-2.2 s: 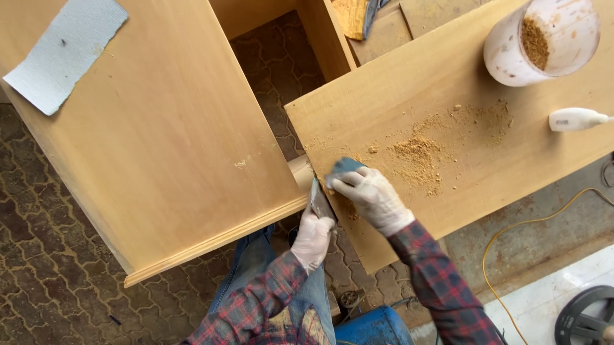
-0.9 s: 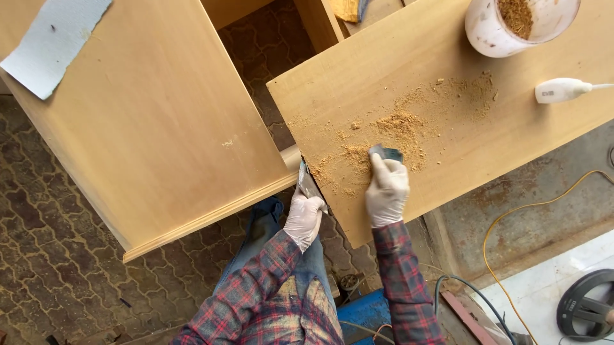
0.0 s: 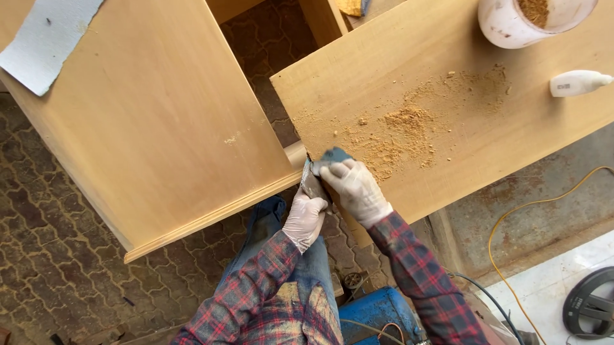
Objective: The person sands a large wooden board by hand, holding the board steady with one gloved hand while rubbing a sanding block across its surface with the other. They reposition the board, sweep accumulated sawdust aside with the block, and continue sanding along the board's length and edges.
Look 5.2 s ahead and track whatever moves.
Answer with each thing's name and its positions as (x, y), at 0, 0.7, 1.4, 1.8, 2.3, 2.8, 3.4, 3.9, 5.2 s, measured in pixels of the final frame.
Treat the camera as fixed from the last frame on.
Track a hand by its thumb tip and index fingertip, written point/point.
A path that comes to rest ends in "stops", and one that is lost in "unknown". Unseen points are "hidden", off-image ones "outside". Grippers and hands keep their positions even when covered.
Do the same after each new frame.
blue sanding pad: (332, 158) (350, 180) (371, 161) (366, 186) (348, 162) (337, 171) (355, 190) (342, 181) (395, 125)
pile of sawdust: (403, 129) (397, 132) (402, 129) (402, 129) (399, 131) (395, 133) (399, 133) (399, 133) (426, 127)
right hand: (335, 178)/(322, 167) (348, 194)/(341, 178) (365, 171)/(360, 154) (365, 202)/(355, 187) (346, 183)/(339, 169) (331, 194)/(328, 179) (352, 200)/(349, 186) (343, 197)/(335, 180) (407, 136)/(392, 125)

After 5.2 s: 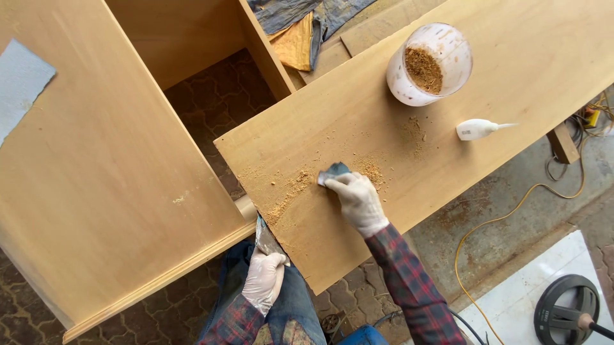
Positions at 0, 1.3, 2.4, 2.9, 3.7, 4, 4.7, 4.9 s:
blue sanding pad: (333, 173) (350, 156) (438, 139) (411, 122) (446, 152) (433, 163) (389, 138) (381, 159)
pile of sawdust: (360, 172) (320, 166) (336, 173) (334, 172) (332, 178) (335, 176) (333, 160) (333, 158)
right hand: (345, 182)/(329, 174) (353, 174)/(345, 162) (423, 148)/(421, 138) (405, 138)/(401, 121) (450, 161)/(445, 151) (426, 170)/(426, 157) (390, 157)/(381, 144) (392, 169)/(383, 158)

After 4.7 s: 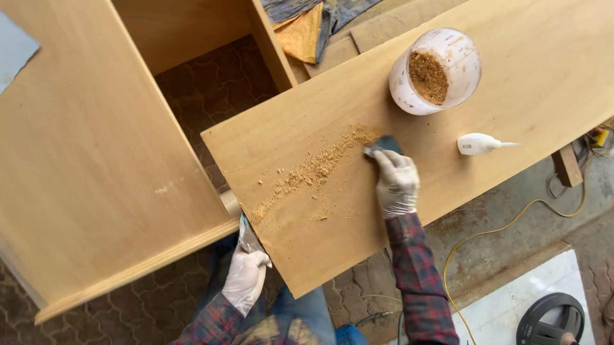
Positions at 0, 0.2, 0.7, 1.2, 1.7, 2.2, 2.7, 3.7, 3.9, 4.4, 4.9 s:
blue sanding pad: (384, 146) (374, 167) (312, 134) (229, 165) (286, 204) (294, 195) (305, 201) (354, 172) (339, 155) (344, 157) (358, 154)
pile of sawdust: (324, 163) (324, 161) (309, 177) (337, 156) (341, 157) (350, 155) (352, 164) (352, 156) (360, 150) (336, 188) (331, 183)
right hand: (384, 165)/(375, 152) (385, 178)/(375, 166) (327, 149)/(310, 143) (258, 172)/(236, 176) (307, 209)/(288, 211) (306, 217)/(287, 213) (317, 211)/(301, 203) (354, 182)/(344, 170) (347, 169)/(336, 160) (358, 165)/(343, 156) (369, 174)/(356, 163)

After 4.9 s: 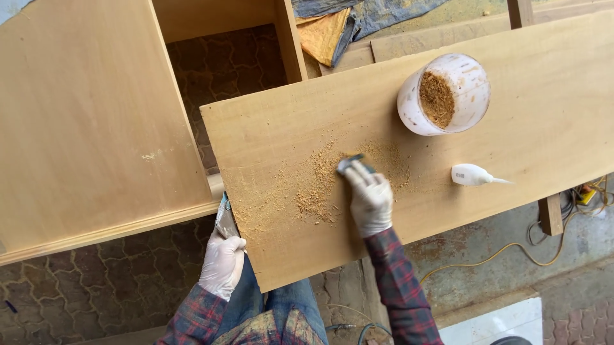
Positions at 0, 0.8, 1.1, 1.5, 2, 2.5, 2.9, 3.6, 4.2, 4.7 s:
blue sanding pad: (354, 164) (374, 155) (395, 151) (423, 157) (386, 189) (433, 151) (420, 156) (264, 177) (289, 196) (310, 203)
metal scraper blade: (226, 218) (225, 219) (223, 219) (224, 217) (224, 219) (222, 218) (228, 216) (227, 217) (229, 200) (209, 243)
pile of sawdust: (321, 187) (322, 184) (324, 186) (324, 186) (325, 185) (327, 185) (327, 185) (334, 175) (341, 168) (344, 168)
left hand: (242, 240)/(235, 201) (242, 240)/(234, 203) (240, 239)/(234, 204) (241, 240)/(233, 205) (241, 240)/(234, 206) (238, 239)/(232, 207) (245, 239)/(237, 198) (232, 242)/(226, 201) (229, 232)/(214, 183) (215, 250)/(203, 222)
right hand: (360, 185)/(349, 172) (375, 171)/(367, 157) (392, 166)/(387, 154) (414, 170)/(410, 157) (384, 210)/(379, 195) (428, 166)/(424, 155) (417, 174)/(410, 160) (276, 203)/(258, 192) (295, 214)/(281, 207) (322, 220)/(304, 211)

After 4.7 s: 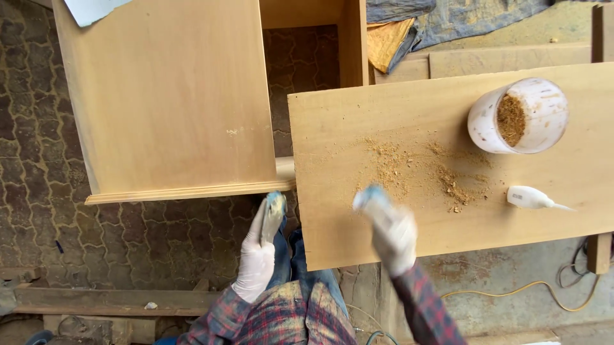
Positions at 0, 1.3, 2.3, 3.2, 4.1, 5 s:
blue sanding pad: (369, 197) (393, 166) (456, 149) (388, 184) (309, 188) (325, 191)
metal scraper blade: (272, 217) (291, 201) (293, 203) (292, 203) (289, 200) (287, 200)
pile of sawdust: (408, 171) (399, 143) (397, 143) (378, 119) stops
left hand: (276, 224)/(269, 197) (304, 225)/(292, 187) (306, 227)/(295, 187) (303, 225)/(294, 185) (301, 224)/(296, 188) (300, 225)/(294, 191)
right hand: (377, 214)/(364, 203) (410, 192)/(393, 178) (449, 161)/(453, 154) (396, 191)/(387, 185) (320, 197)/(306, 189) (342, 200)/(337, 193)

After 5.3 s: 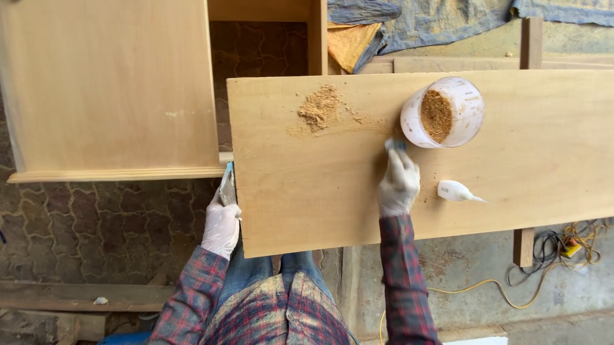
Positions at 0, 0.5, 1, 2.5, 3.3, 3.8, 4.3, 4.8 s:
blue sanding pad: (395, 146) (354, 159) (320, 170) (266, 173) (335, 149) (268, 166) (325, 179) (362, 173)
left hand: (238, 211)/(234, 179) (239, 213)/(235, 177) (240, 211)/(236, 176) (236, 209)/(240, 174) (231, 214)/(237, 174) (233, 215)/(239, 191) (234, 214)/(238, 179) (239, 213)/(235, 177)
right hand: (393, 163)/(390, 149) (367, 177)/(361, 159) (342, 189)/(327, 170) (259, 191)/(260, 180) (332, 170)/(325, 153) (272, 187)/(265, 167) (328, 189)/(321, 177) (365, 191)/(359, 172)

